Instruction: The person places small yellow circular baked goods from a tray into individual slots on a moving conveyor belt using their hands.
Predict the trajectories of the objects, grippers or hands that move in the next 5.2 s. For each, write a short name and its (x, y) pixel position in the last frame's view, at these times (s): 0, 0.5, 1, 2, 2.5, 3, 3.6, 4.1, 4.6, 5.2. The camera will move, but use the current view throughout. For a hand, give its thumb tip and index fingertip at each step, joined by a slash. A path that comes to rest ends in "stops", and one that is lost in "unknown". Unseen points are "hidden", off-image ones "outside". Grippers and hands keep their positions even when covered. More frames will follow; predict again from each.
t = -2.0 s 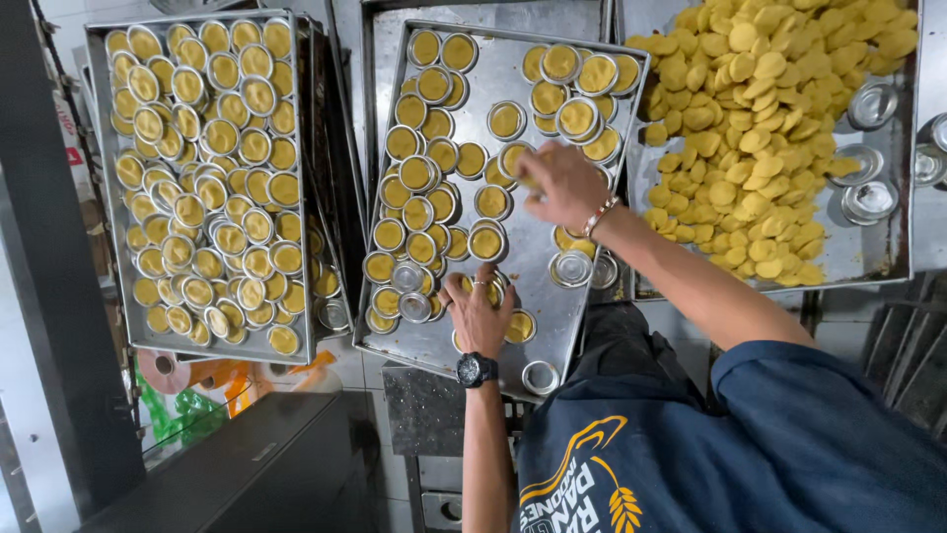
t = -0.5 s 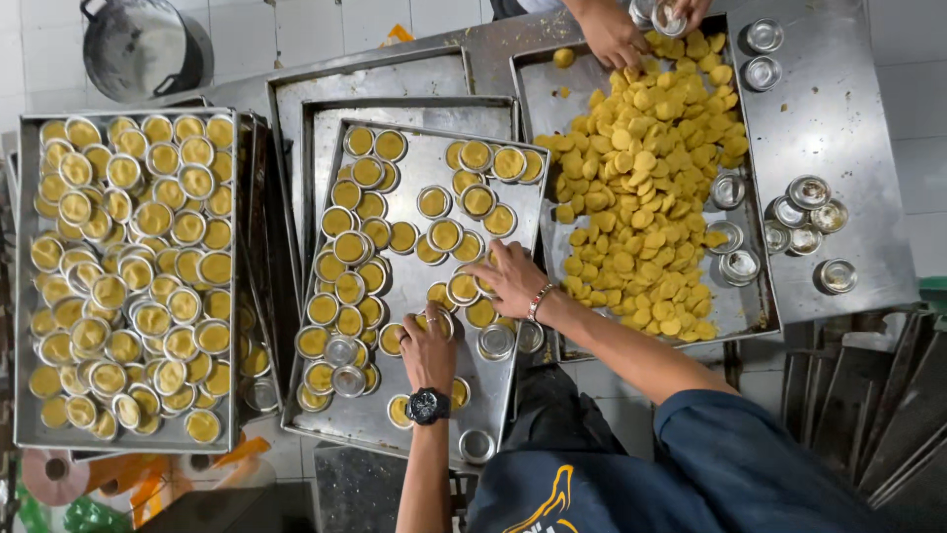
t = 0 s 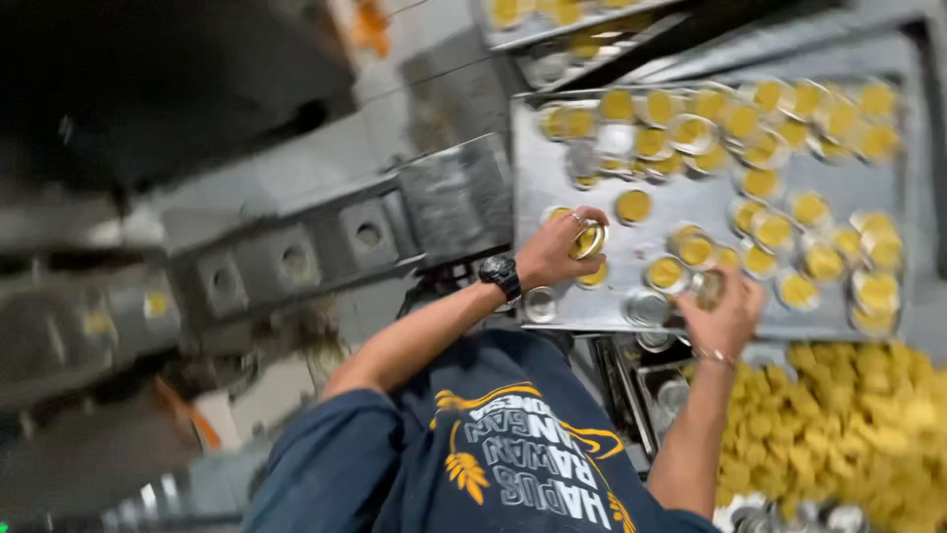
stack of small metal tins with yellow dough: (587, 238) (170, 311) (147, 318) (177, 325) (187, 330) (173, 317) (142, 303) (183, 301) (211, 302) (182, 310)
stack of small metal tins with yellow dough: (709, 289) (476, 278) (206, 298) (230, 292) (269, 283) (243, 287) (283, 279) (263, 285) (245, 290) (262, 290)
left hand: (595, 261)/(596, 224) (193, 299)/(161, 301) (167, 315)/(132, 311) (189, 327)/(162, 315) (203, 327)/(174, 312) (198, 320)/(156, 305) (163, 301)/(132, 297) (197, 307)/(172, 292) (224, 310)/(203, 291) (204, 314)/(164, 297)
right hand: (683, 296)/(709, 268) (458, 285)/(471, 257) (221, 318)/(191, 295) (235, 303)/(225, 282) (266, 295)/(259, 272) (254, 300)/(235, 276) (293, 300)/(276, 266) (265, 305)/(256, 271) (253, 307)/(236, 276) (269, 300)/(256, 275)

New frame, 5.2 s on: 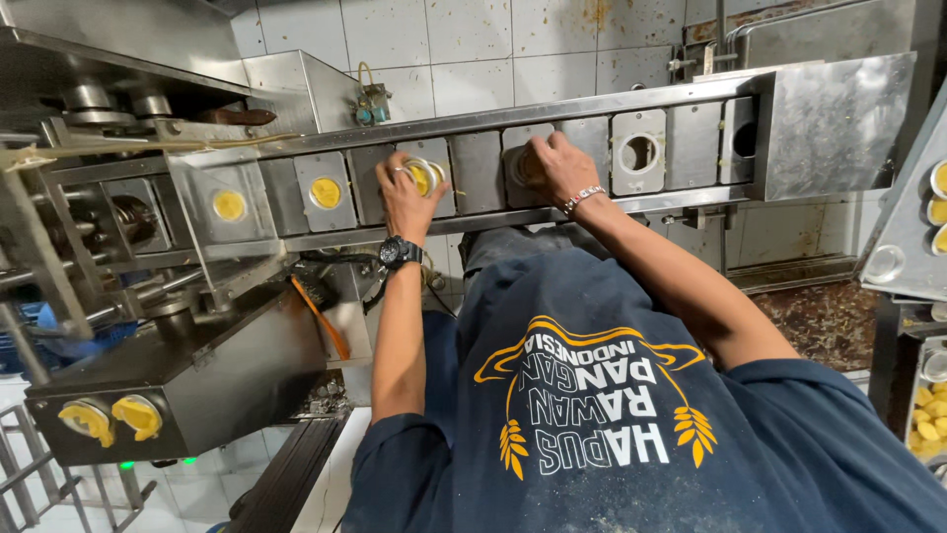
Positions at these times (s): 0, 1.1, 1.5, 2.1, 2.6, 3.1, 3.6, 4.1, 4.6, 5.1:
stack of small metal tins with yellow dough: (423, 178) (436, 183) (448, 195) (527, 185) (526, 179) (499, 180) (473, 195) (430, 229) (340, 192) (350, 208)
stack of small metal tins with yellow dough: (530, 167) (577, 159) (610, 155) (555, 182) (629, 154) (537, 149) (523, 178) (473, 181) (440, 202) (477, 191)
left hand: (449, 187)/(404, 157) (455, 199)/(430, 165) (473, 197)/(444, 174) (557, 190)/(543, 164) (550, 190)/(540, 173) (505, 193)/(499, 163) (479, 209)/(471, 177) (447, 203)/(440, 196) (357, 199)/(334, 178) (364, 196)/(343, 189)
right hand: (531, 182)/(534, 147) (578, 172)/(569, 138) (601, 173)/(612, 135) (553, 188)/(548, 175) (621, 165)/(642, 138) (526, 176)/(526, 143) (519, 192)/(510, 178) (458, 199)/(458, 186) (455, 212)/(429, 194) (472, 196)/(470, 186)

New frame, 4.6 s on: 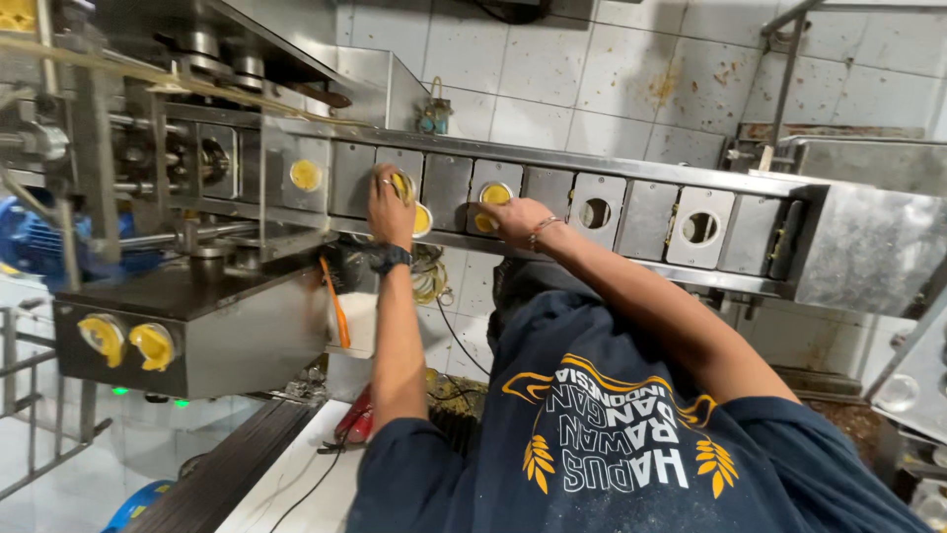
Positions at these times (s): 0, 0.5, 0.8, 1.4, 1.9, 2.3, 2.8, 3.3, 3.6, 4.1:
stack of small metal tins with yellow dough: (397, 187) (404, 203) (504, 178) (491, 211) (467, 220) (520, 225) (523, 232) (516, 204) (495, 197) (450, 199)
stack of small metal tins with yellow dough: (487, 219) (525, 218) (617, 224) (595, 219) (610, 209) (618, 212) (569, 249) (566, 249) (596, 214) (553, 209)
left hand: (410, 197)/(396, 172) (420, 195)/(403, 184) (512, 180)/(498, 160) (508, 226)/(493, 200) (476, 216)/(472, 198) (521, 216)/(526, 204) (541, 232)/(527, 214) (532, 217)/(515, 186) (516, 213)/(494, 183) (478, 206)/(447, 182)
right hand: (498, 232)/(479, 209) (519, 222)/(519, 211) (612, 223)/(617, 214) (591, 218)/(592, 207) (608, 209)/(610, 201) (617, 221)/(618, 214) (573, 256)/(572, 239) (560, 245)/(570, 227) (593, 220)/(584, 204) (566, 217)/(561, 198)

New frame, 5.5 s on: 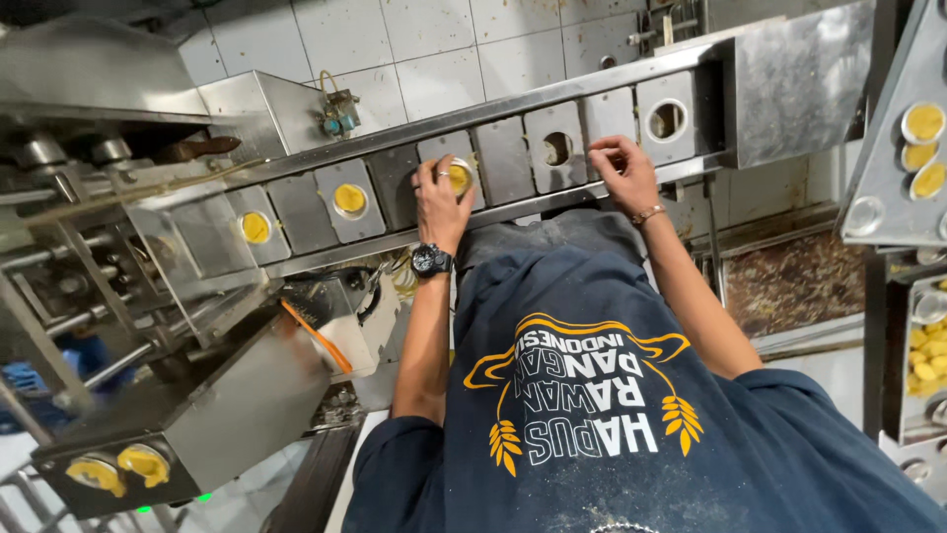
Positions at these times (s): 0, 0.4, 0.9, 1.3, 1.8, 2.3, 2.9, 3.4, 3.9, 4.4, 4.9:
stack of small metal tins with yellow dough: (456, 178) (531, 148) (519, 202) hidden hidden hidden hidden hidden hidden hidden hidden
stack of small metal tins with yellow dough: hidden hidden (902, 112) (902, 112) (910, 135) (905, 129) (428, 198) (374, 213) (435, 195) (435, 190) (458, 178)
stack of small metal tins with yellow dough: hidden hidden outside outside outside outside outside outside (946, 156) (633, 145) (598, 150)
left hand: (476, 189)/(451, 155) (534, 165)/(532, 132) (530, 209)/(513, 182) (896, 148)/(897, 123) outside outside (470, 188)/(450, 172) (395, 207)/(369, 196) (452, 196)/(420, 174) (459, 179)/(444, 171) (476, 179)/(463, 153)
right hand: (592, 154)/(592, 147) (788, 164)/(791, 158) (929, 159)/outside outside outside outside outside (913, 134)/outside (917, 145)/outside (613, 162)/(629, 128) (573, 169)/(589, 140)

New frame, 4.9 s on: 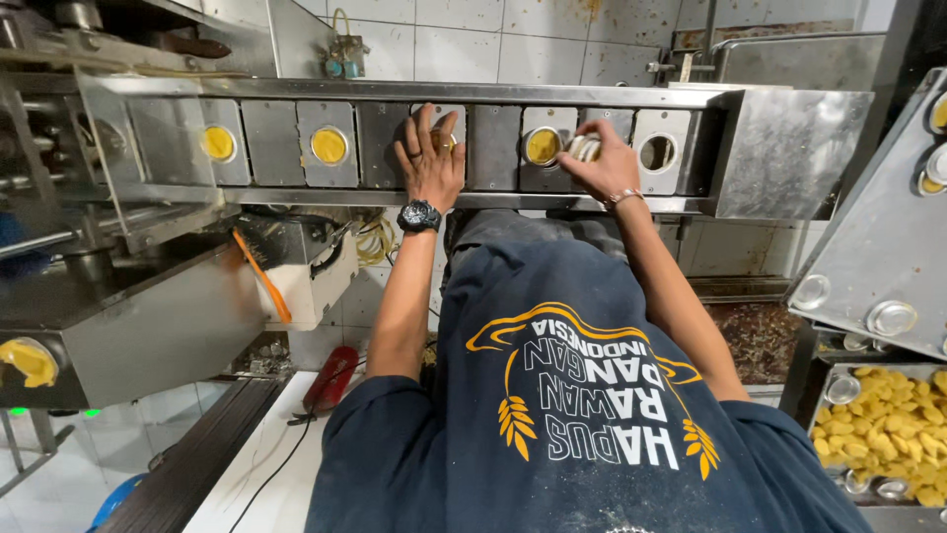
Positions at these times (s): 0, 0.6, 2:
stack of small metal tins with yellow dough: (586, 148) (676, 154) (671, 185)
left hand: (460, 144)/(453, 113) (525, 154)/(524, 111) (605, 183)/(644, 149)
right hand: (557, 161)/(580, 136) (647, 156)/(677, 141) (689, 158)/(682, 168)

